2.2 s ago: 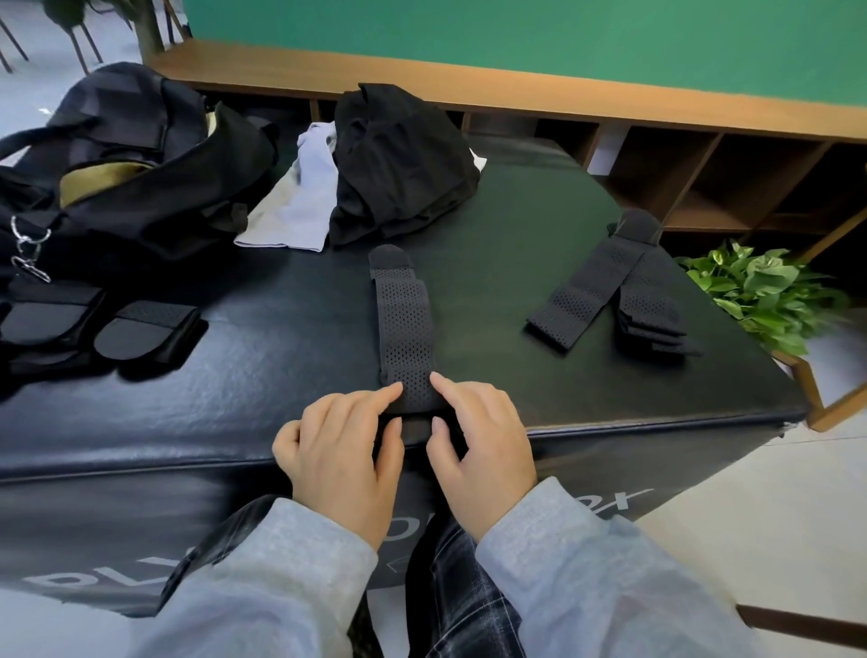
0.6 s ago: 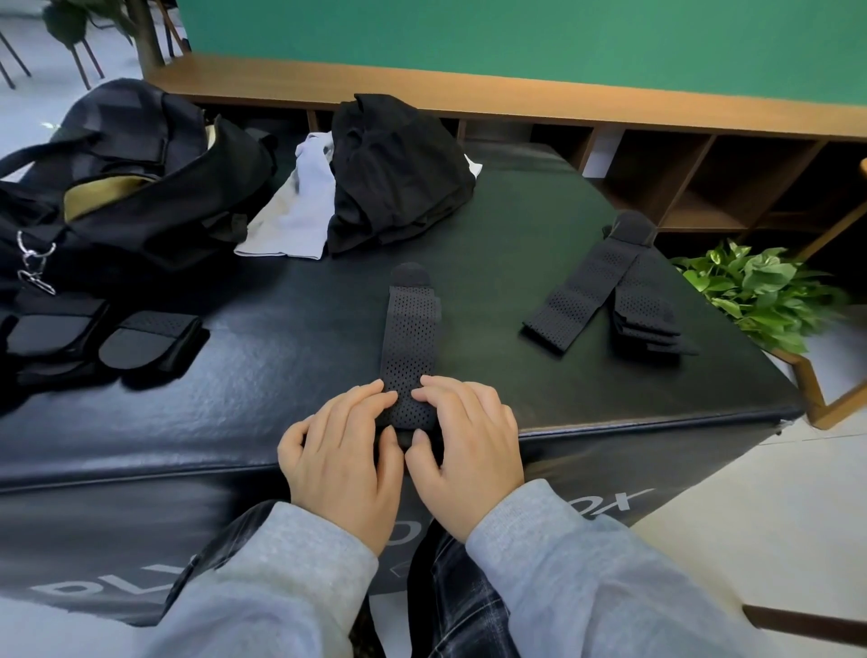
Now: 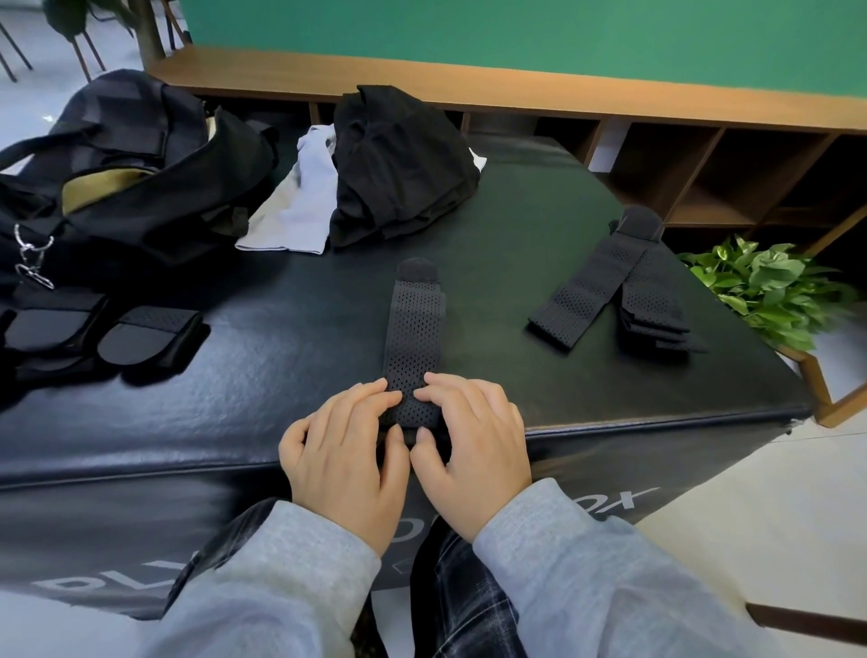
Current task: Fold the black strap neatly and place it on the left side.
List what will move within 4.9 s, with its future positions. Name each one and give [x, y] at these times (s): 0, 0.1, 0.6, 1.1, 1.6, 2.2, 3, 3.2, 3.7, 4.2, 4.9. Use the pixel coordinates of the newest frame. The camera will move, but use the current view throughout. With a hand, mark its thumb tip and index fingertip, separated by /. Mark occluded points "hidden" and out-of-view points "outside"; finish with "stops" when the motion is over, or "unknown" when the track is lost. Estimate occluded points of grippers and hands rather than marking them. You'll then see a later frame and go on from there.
black mesh strap: [413, 350] [414, 351] [411, 350] [404, 349] [401, 350] [390, 355] [404, 377] [402, 372] [419, 380] [419, 392] [390, 407]
left hand: [391, 422]/[398, 393] [391, 422]/[398, 393] [382, 415]/[387, 381] [377, 413]/[373, 397] [387, 419]/[377, 384] [369, 441]/[378, 383] [381, 411]/[379, 400] [401, 418]/[393, 400] [415, 440]/[402, 406] [422, 428]/[397, 409] [420, 432]/[364, 378]
right hand: [422, 427]/[415, 394] [421, 428]/[414, 394] [434, 402]/[423, 393] [430, 406]/[435, 381] [423, 407]/[429, 368] [435, 411]/[428, 365] [429, 408]/[426, 391] [430, 407]/[414, 395] [456, 400]/[454, 382] [444, 395]/[446, 360] [411, 422]/[400, 384]

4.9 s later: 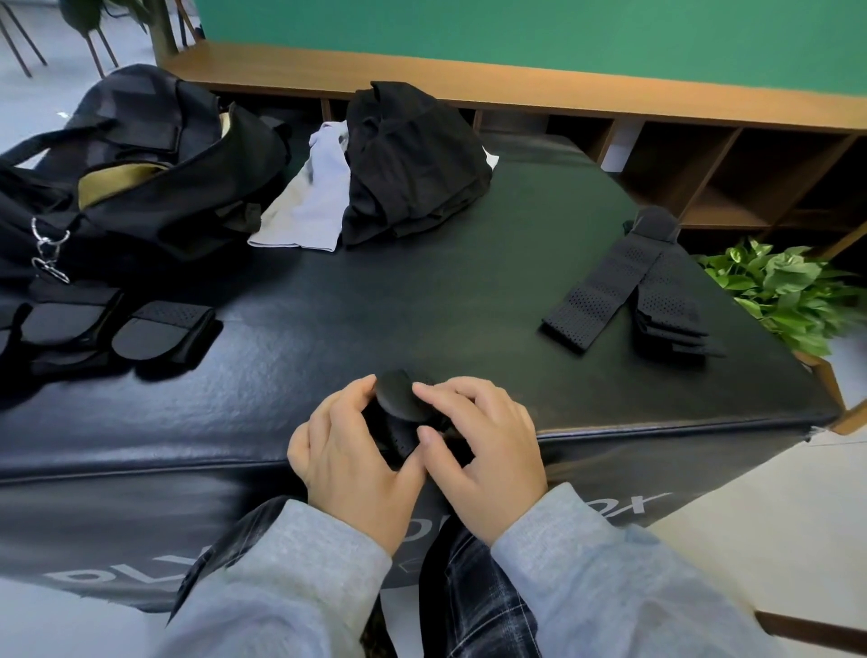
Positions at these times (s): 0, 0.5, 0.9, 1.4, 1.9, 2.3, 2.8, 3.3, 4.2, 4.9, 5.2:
black mesh strap: [404, 407] [404, 408] [299, 384] [213, 387] [147, 311] stops
black mesh strap: [610, 282] [610, 282] [610, 282] [610, 282] [610, 282] [610, 282] [610, 282] [610, 282] [575, 306] [472, 336] [419, 340]
left hand: [434, 433]/[378, 377] [427, 430]/[400, 408] [319, 390]/[289, 373] [224, 412]/[201, 383] [168, 322]/[134, 320] [211, 355]/[187, 345] [368, 408]/[339, 359] [403, 420]/[391, 373] [405, 424]/[397, 375] [409, 414]/[412, 405] [408, 407]/[409, 404]
right hand: [425, 422]/[414, 383] [421, 433]/[406, 416] [375, 454]/[389, 390] [284, 456]/[311, 380] [282, 454]/[311, 386] [276, 445]/[298, 372] [484, 359]/[525, 309] [511, 336]/[562, 292] [519, 362]/[499, 333] [451, 392]/[422, 382] [449, 408]/[450, 361]

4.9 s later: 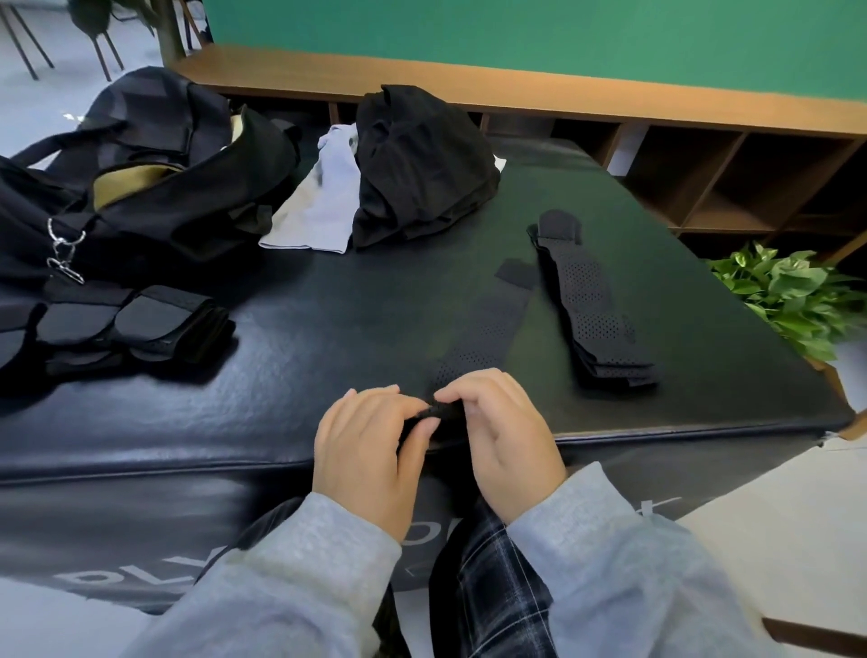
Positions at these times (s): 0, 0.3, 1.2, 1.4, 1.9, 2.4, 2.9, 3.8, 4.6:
black mesh strap: [484, 339] [431, 343] [432, 337] [431, 337] [432, 348] [440, 352] [419, 357] stops
left hand: [424, 416]/[426, 407] [424, 410]/[425, 406] [415, 418]/[417, 384] [415, 422]/[416, 386] [423, 425]/[418, 389] [417, 421]/[419, 380] [417, 410]/[415, 406] [430, 434]/[418, 383] [417, 410]/[411, 394]
right hand: [466, 395]/[437, 385] [465, 411]/[465, 364] [476, 415]/[454, 375] [470, 409]/[451, 380] [445, 433]/[442, 388] [464, 408]/[459, 380] [464, 405]/[455, 376] [458, 437]/[440, 374] [456, 409]/[459, 391]

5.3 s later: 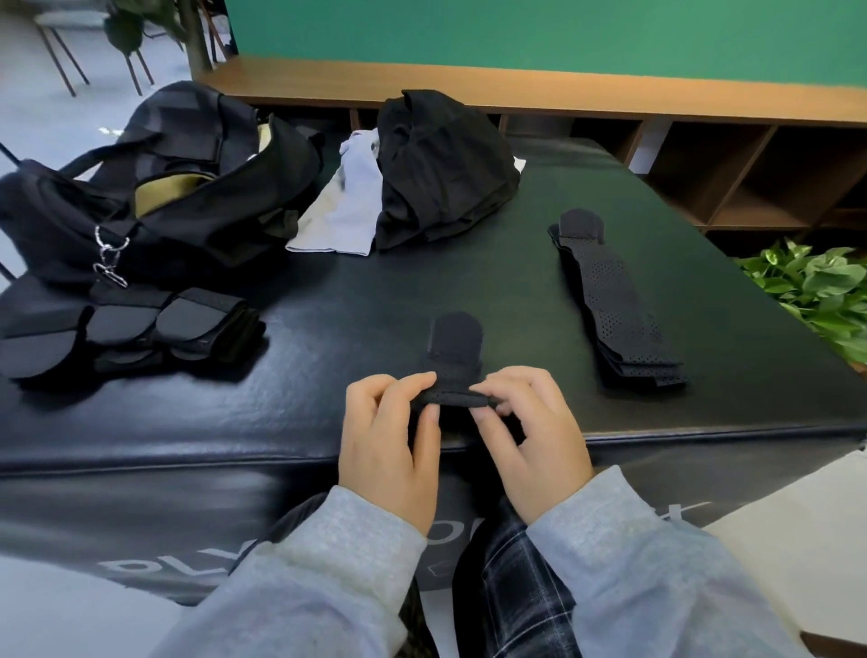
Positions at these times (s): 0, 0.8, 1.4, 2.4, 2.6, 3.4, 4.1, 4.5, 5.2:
black mesh strap: [454, 369] [349, 376] [356, 376] [363, 393] [351, 411] [331, 404] [105, 405] [51, 393] [48, 391]
left hand: [431, 402]/[429, 369] [330, 401]/[327, 365] [355, 417]/[336, 366] [365, 417]/[321, 368] [367, 414]/[322, 360] [348, 403]/[301, 367] [123, 409]/[88, 403] [55, 384]/[34, 381] [207, 434]/[227, 398]
right hand: [477, 402]/[467, 386] [372, 414]/[356, 394] [372, 416]/[364, 399] [392, 375]/[391, 378] [371, 390]/[363, 384] [370, 416]/[371, 382] [316, 428]/[333, 382] [307, 433]/[320, 376] [297, 442]/[302, 372]

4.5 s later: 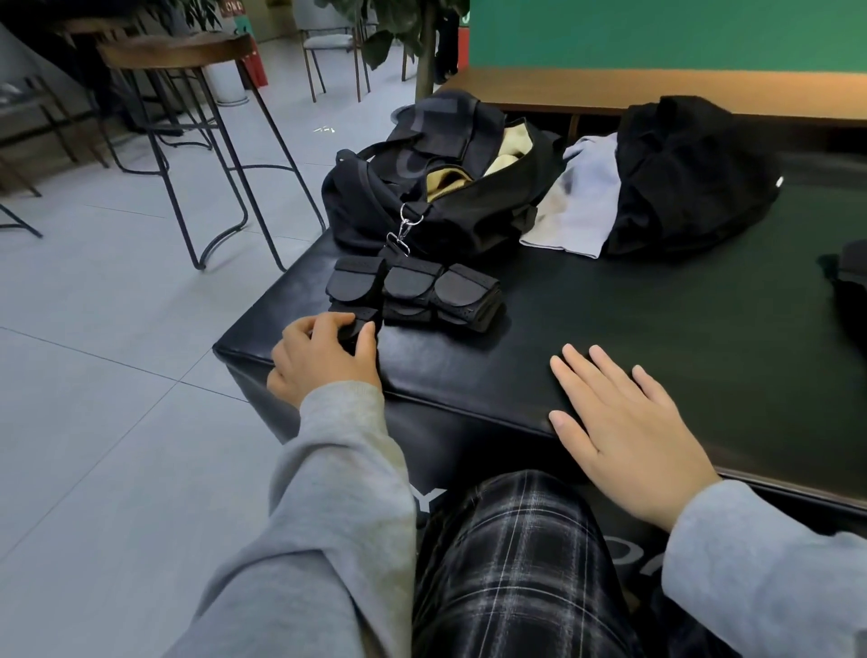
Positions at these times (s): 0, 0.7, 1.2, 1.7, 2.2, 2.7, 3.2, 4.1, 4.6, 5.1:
black mesh strap: [853, 285] [853, 285] [853, 285] [853, 285] outside outside [808, 373] [762, 365] [760, 360] [766, 356]
left hand: [365, 321]/[350, 316] [462, 389]/[475, 363] [662, 447]/[671, 401] [697, 473]/[720, 460] [690, 476]/[717, 461] [720, 473]/[714, 413] [689, 457]/[672, 376] [702, 450]/[683, 410] [672, 438]/[686, 410] [671, 441]/[682, 404]
right hand: [555, 412]/[554, 364] [564, 417]/[549, 356] [863, 425]/[817, 408] outside outside [799, 421]/[791, 404] [700, 455]/[700, 446] [718, 449]/[714, 401] [730, 440]/[710, 414] [741, 438]/[724, 416]

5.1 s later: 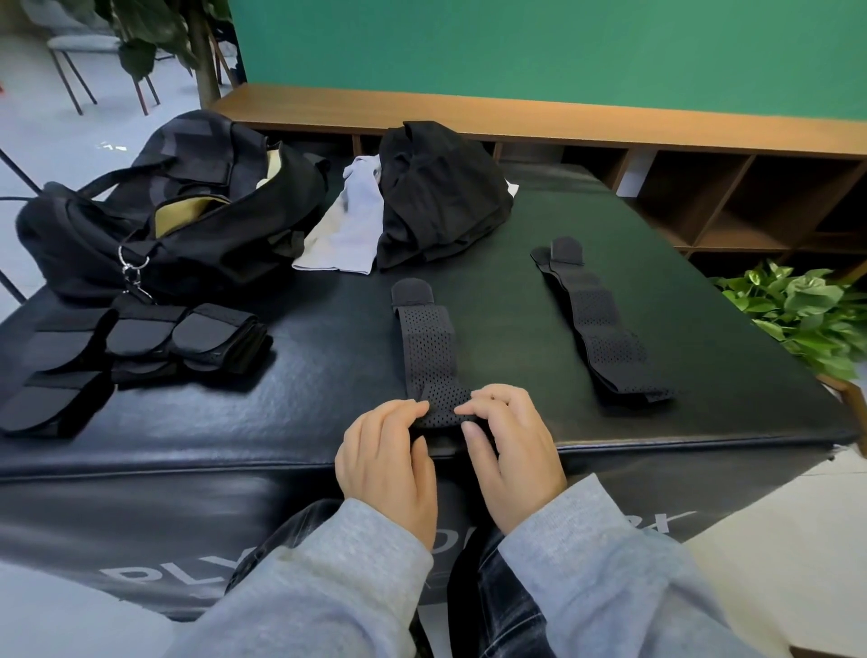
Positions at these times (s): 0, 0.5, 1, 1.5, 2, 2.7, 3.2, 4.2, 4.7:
black mesh strap: [429, 357] [419, 365] [426, 362] [437, 367] [445, 376] [449, 390] [450, 390] [433, 417] [440, 412]
left hand: [418, 438]/[421, 402] [422, 429]/[424, 421] [417, 430]/[409, 408] [410, 442]/[413, 411] [414, 432]/[418, 409] [458, 444]/[419, 401] [466, 446]/[419, 404] [456, 440]/[405, 389] [453, 436]/[414, 398]
right hand: [470, 419]/[458, 403] [463, 426]/[473, 405] [461, 427]/[461, 382] [471, 436]/[455, 389] [460, 423]/[447, 408] [463, 419]/[470, 386] [460, 418]/[446, 430] [466, 419]/[437, 407] [469, 414]/[445, 375]

